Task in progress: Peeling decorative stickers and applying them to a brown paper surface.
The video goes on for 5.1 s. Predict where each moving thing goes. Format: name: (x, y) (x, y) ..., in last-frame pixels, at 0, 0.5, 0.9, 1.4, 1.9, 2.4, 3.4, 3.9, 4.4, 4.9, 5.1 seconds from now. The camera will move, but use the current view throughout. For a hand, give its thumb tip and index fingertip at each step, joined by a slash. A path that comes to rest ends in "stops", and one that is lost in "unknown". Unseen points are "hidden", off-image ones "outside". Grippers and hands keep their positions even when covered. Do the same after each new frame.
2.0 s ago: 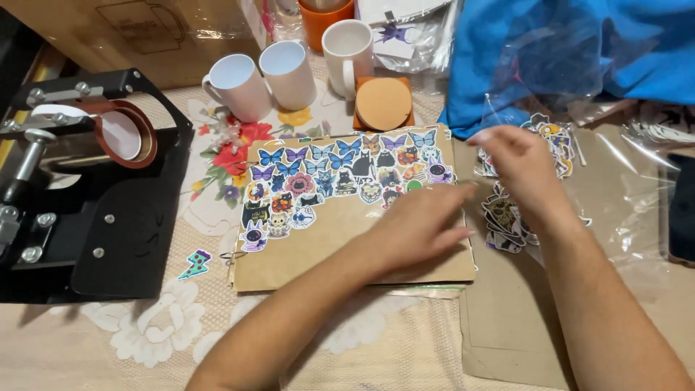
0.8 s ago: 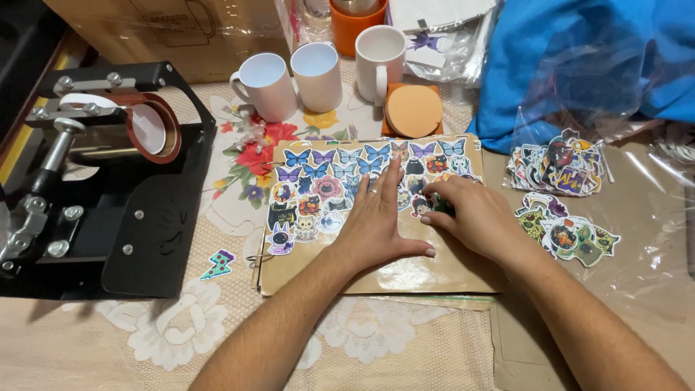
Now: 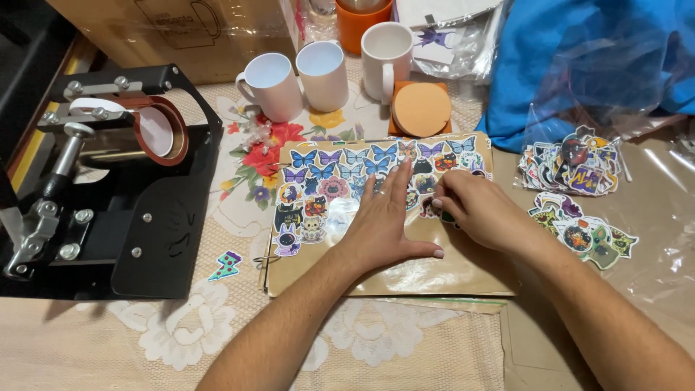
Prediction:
clear plastic sticker bag: (619, 244) (619, 244) (619, 244) (619, 244) (619, 244) (619, 244) (619, 244) (619, 244) (619, 244) (624, 234) (591, 235)
left hand: (447, 258)/(408, 159) (419, 213)/(429, 207) (423, 215)/(421, 208) (430, 216)/(431, 218) (422, 210)/(427, 216) (421, 207)/(427, 213) (423, 212)/(430, 216) (424, 212)/(430, 218) (424, 212)/(430, 219) (437, 218)/(449, 210) (511, 248)/(501, 259)
right hand: (437, 201)/(442, 203) (453, 222)/(453, 232) (441, 214)/(433, 210) (439, 210)/(434, 206) (441, 214)/(440, 216) (432, 223)/(437, 214) (439, 213)/(436, 215) (443, 209)/(438, 211) (449, 205)/(443, 209) (573, 155)/(537, 167) (654, 123)/(644, 137)

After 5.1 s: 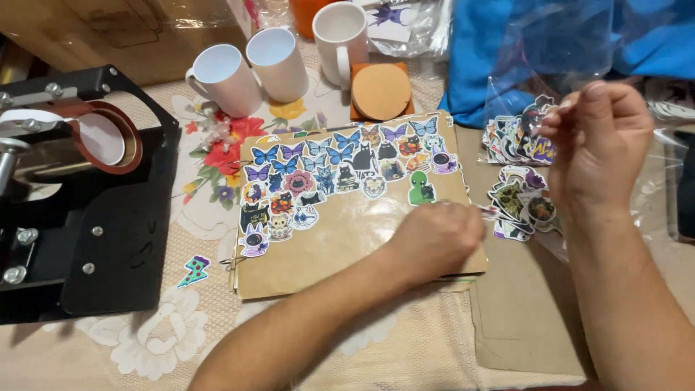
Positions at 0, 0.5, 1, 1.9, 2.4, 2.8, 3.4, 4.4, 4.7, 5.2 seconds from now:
round white patterned sticker: (374, 187) (374, 187) (374, 187) (376, 211) (379, 202) (375, 206) (370, 200) (373, 207) (373, 207) (367, 201)
clear plastic sticker bag: (548, 201) (560, 195) (578, 211) stops
left hand: (471, 222)/(462, 233) (566, 243)/(547, 242) (371, 224)/(348, 150) (337, 177)/(370, 195) (375, 209)/(385, 207) (374, 211)/(384, 211) (367, 205)/(379, 207) (371, 207)/(381, 215) (370, 207)/(379, 215) (359, 202)/(371, 208)
right hand: (591, 84)/(585, 100) (592, 91)/(585, 80) (381, 200)/(378, 169) (393, 217)/(390, 224) (386, 208)/(384, 207) (384, 211)/(379, 208) (379, 214)/(383, 201) (383, 202)/(379, 204) (386, 202)/(382, 207) (409, 195)/(402, 200)

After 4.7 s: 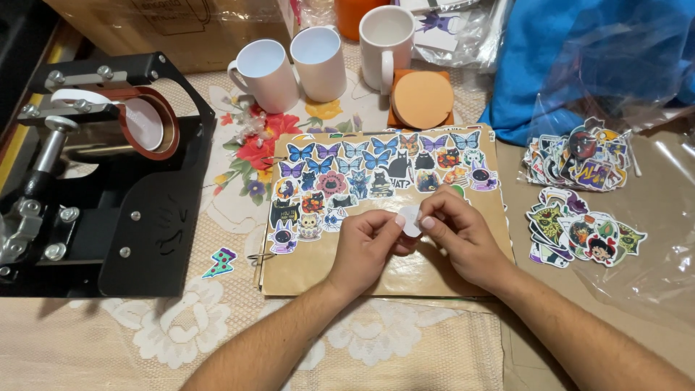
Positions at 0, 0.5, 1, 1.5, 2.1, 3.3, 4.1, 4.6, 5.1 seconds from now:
round white patterned sticker: (410, 219) (405, 213) (578, 258) (592, 250) (609, 241) stops
green alien sticker: (458, 191) (458, 191) (458, 191) (458, 191) (458, 191) (458, 203) (452, 204) (428, 197) (423, 199)
clear plastic sticker bag: (624, 243) (624, 243) (610, 225) (612, 213) (645, 242) stops
left hand: (405, 219)/(413, 228) (394, 213)/(405, 219) (547, 262)/(545, 275) (630, 310)/(610, 252) (455, 271)/(431, 170) (453, 255)/(449, 203) (408, 196)/(431, 178) (421, 202)/(424, 198) (420, 204)/(420, 205)
right hand: (424, 216)/(418, 220) (448, 210)/(440, 215) (687, 103)/(674, 110) (597, 128)/(582, 125) (452, 216)/(453, 181) (453, 195)/(454, 196) (476, 210)/(464, 215) (445, 204)/(442, 200) (437, 205)/(431, 201)

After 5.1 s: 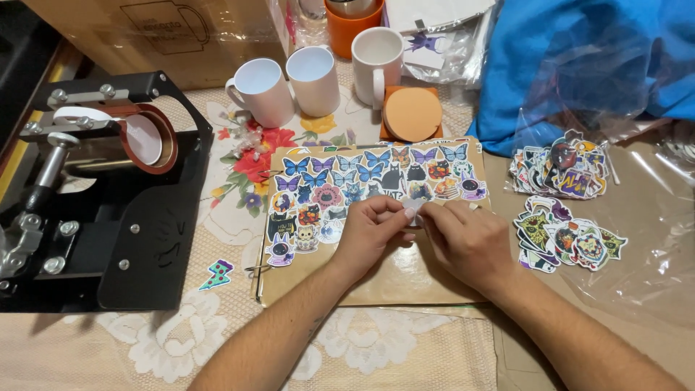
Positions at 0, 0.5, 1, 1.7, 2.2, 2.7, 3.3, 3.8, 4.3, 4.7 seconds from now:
green alien sticker: (413, 209) (408, 206) (410, 210) (412, 206) (412, 207) (546, 292) (609, 249) (610, 243) stops
clear plastic sticker bag: (619, 244) (619, 244) (619, 244) (619, 244) (619, 244) (590, 240) (601, 237) (588, 249) stops
left hand: (410, 213)/(411, 215) (406, 207)/(406, 212) (408, 210)/(408, 214) (407, 207)/(405, 213) (401, 203)/(401, 209) (549, 311)/(533, 310) (611, 300)/(589, 277) (334, 283)/(309, 184) (335, 278)/(313, 190) (323, 253)/(321, 201)
right hand: (426, 214)/(421, 210) (421, 215)/(421, 207) (422, 211)/(420, 210) (423, 214)/(420, 208) (430, 209)/(428, 208) (693, 122)/(660, 130) (691, 129)/(683, 115) (336, 250)/(332, 210) (344, 249)/(338, 215) (347, 245)/(344, 222)

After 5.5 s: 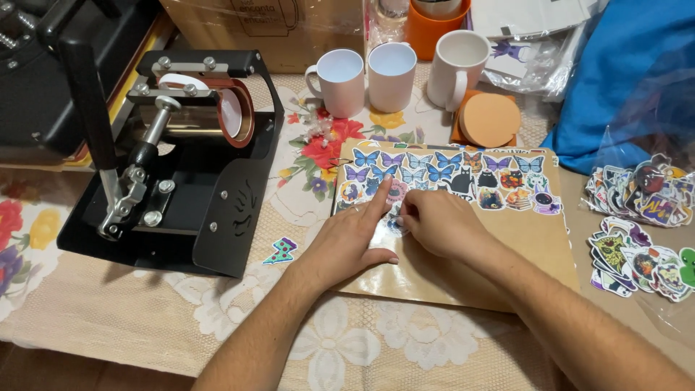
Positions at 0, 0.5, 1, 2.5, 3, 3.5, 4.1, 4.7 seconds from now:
blue and white sticker: (396, 223) (423, 240) (450, 236) (446, 248) (438, 247) (442, 249) (431, 249) (455, 256)
left hand: (396, 261)/(386, 178) (378, 196)/(408, 212) (446, 242)/(458, 248) (452, 255)/(452, 271) (440, 245)/(448, 267) (446, 250)/(442, 275) (431, 238)/(439, 253) (462, 267)/(465, 254)
right hand: (407, 219)/(408, 220) (446, 253)/(443, 260) (461, 248)/(466, 235) (460, 251)/(460, 252) (479, 242)/(469, 244) (456, 255)/(455, 251) (462, 258)/(460, 257) (492, 230)/(482, 262)

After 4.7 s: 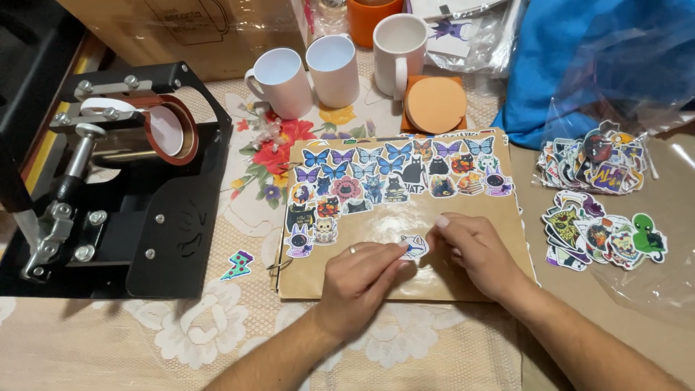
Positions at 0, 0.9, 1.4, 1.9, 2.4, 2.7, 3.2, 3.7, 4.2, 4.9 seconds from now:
blue and white sticker: (413, 247) (580, 222) stops
cream owl sticker: (325, 230) (325, 230) (325, 230) (327, 211) (394, 222) (410, 222) (404, 234) (406, 228) (409, 231) (406, 239)
left hand: (402, 263)/(405, 248) (302, 257)/(300, 229) (305, 249)/(299, 231) (302, 254)/(299, 203) (386, 221)/(391, 215) (400, 224)/(405, 219) (401, 238)/(403, 227) (399, 240)/(402, 231) (397, 235)/(402, 229) (396, 233)/(403, 236)
right hand: (438, 218)/(432, 251) (382, 248)/(387, 231) (313, 242)/(319, 220) (331, 210)/(337, 212) (402, 211)/(405, 209) (415, 233)/(405, 227) (412, 236)/(411, 234) (418, 234)/(409, 225) (421, 235)/(406, 235) (414, 241)/(409, 245)

